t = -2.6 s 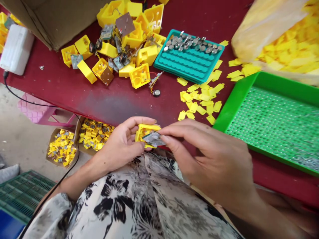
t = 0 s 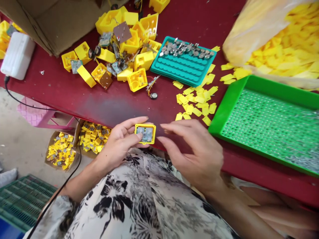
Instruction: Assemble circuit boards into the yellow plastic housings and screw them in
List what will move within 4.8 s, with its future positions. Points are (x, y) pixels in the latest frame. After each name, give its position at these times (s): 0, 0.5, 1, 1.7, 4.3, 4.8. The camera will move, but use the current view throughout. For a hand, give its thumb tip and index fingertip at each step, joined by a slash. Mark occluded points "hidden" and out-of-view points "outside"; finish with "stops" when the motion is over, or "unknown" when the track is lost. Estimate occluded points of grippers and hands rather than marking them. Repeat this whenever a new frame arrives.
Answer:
yellow plastic housing: (145, 133) (168, 123) (200, 130) (216, 127) (205, 159) (187, 123)
small grey circuit board: (145, 134) (168, 124) (201, 131) (216, 128) (205, 159) (187, 126)
left hand: (148, 134)/(148, 120) (170, 127)/(170, 109) (213, 132)/(205, 116) (228, 126)/(220, 112) (215, 160)/(234, 149) (188, 131)/(196, 114)

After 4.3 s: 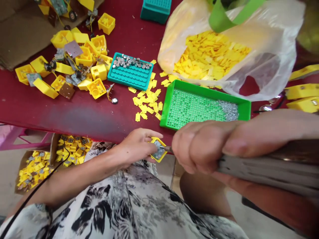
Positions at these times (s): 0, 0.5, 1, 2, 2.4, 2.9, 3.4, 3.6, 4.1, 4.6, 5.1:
yellow plastic housing: (158, 150) (140, 123) (114, 115) (110, 112) (106, 110) (107, 111) (110, 115) (109, 120) (109, 117) (108, 114) (109, 114)
small grey circuit board: (158, 150) (140, 125) (110, 113) hidden hidden hidden hidden hidden hidden hidden hidden
left hand: (162, 150)/(175, 138) (141, 129)/(145, 115) (122, 112)/(120, 105) (112, 107)/(114, 100) (105, 106)/(111, 98) (106, 106)/(112, 99) (108, 108)/(112, 109) (109, 109)/(116, 115) (104, 109)/(117, 108) (105, 108)/(114, 104) (105, 109)/(114, 104)

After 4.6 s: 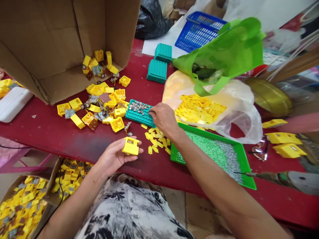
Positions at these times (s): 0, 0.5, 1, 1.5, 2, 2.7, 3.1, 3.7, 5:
yellow plastic housing: (131, 146) (131, 146) (132, 145) (132, 147) (128, 147) (142, 159) (134, 151) (131, 148) (134, 150)
small yellow battery cover: hidden hidden hidden hidden hidden hidden (159, 145) hidden (134, 149)
left hand: (128, 141)/(136, 138) (129, 142)/(135, 138) (131, 141)/(133, 135) (134, 145)/(136, 136) (133, 145)/(131, 136) (149, 156)/(143, 149) (140, 148)/(134, 141) (134, 146)/(132, 138) (137, 153)/(136, 140)
right hand: (150, 112)/(148, 114) (151, 112)/(148, 115) (135, 141)/(134, 142) (135, 144)/(137, 145) (138, 149)/(141, 146) (149, 155)/(150, 160) (162, 147)/(157, 150) (152, 152)/(149, 150) (139, 147)/(138, 150)

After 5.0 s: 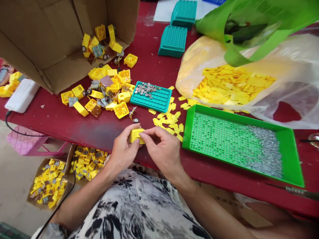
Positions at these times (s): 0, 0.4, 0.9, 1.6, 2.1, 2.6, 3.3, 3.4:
yellow plastic housing: (138, 136) (139, 139) (137, 139) (152, 146) (159, 148) (164, 142) (176, 143) (176, 143)
grey electric screwdriver: (308, 194) (308, 194) (308, 194) (308, 194) (308, 194) outside hidden hidden
small yellow battery cover: (138, 135) (139, 137) (136, 136) (152, 143) (159, 146) (164, 139) (176, 139) (175, 139)
left hand: (141, 139)/(140, 126) (142, 140)/(141, 127) (140, 130)/(141, 131) (155, 151)/(159, 137) (165, 156)/(163, 142) (173, 148)/(163, 132) (188, 148)/(175, 134) (188, 148)/(175, 134)
right hand: (142, 133)/(142, 136) (144, 134)/(143, 136) (150, 134)/(149, 129) (154, 143)/(156, 142) (164, 150)/(166, 145) unknown

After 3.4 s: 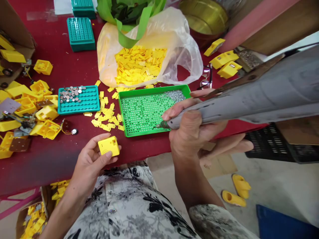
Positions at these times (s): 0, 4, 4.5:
yellow plastic housing: (50, 129) (50, 129) (69, 136)
circuit board with wired round buzzer: (67, 127) (67, 127) (79, 131)
left hand: (115, 150)/(109, 136) (42, 167)/(49, 162) (62, 139)/(64, 133)
right hand: (185, 108)/(188, 103) (95, 143)/(91, 144) (84, 138)/(84, 136)

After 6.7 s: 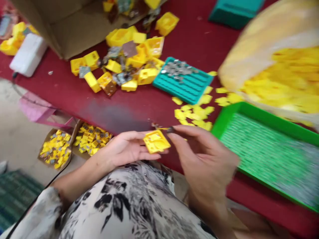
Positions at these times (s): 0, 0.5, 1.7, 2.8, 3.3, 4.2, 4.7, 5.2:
yellow plastic housing: (157, 141) (146, 141) (162, 137) (150, 146) (142, 136) (140, 134) (146, 139) (148, 138)
circuit board with wired round buzzer: (157, 127) (136, 124) (175, 121) (173, 124) (160, 115) (143, 147) (149, 143) (150, 142)
left hand: (152, 135)/(166, 133) (150, 140)/(157, 133) (176, 138)/(167, 128) (163, 150)/(162, 139) (158, 135)/(157, 122) (148, 137)/(150, 124) (147, 140)/(156, 126) (150, 151)/(158, 125)
right hand: (177, 138)/(177, 130) (165, 148)/(164, 142) (182, 142)/(176, 135) (179, 123)/(175, 123) (169, 114)/(161, 124) (158, 150)/(151, 146) (162, 146)/(155, 143) (165, 143)/(154, 141)

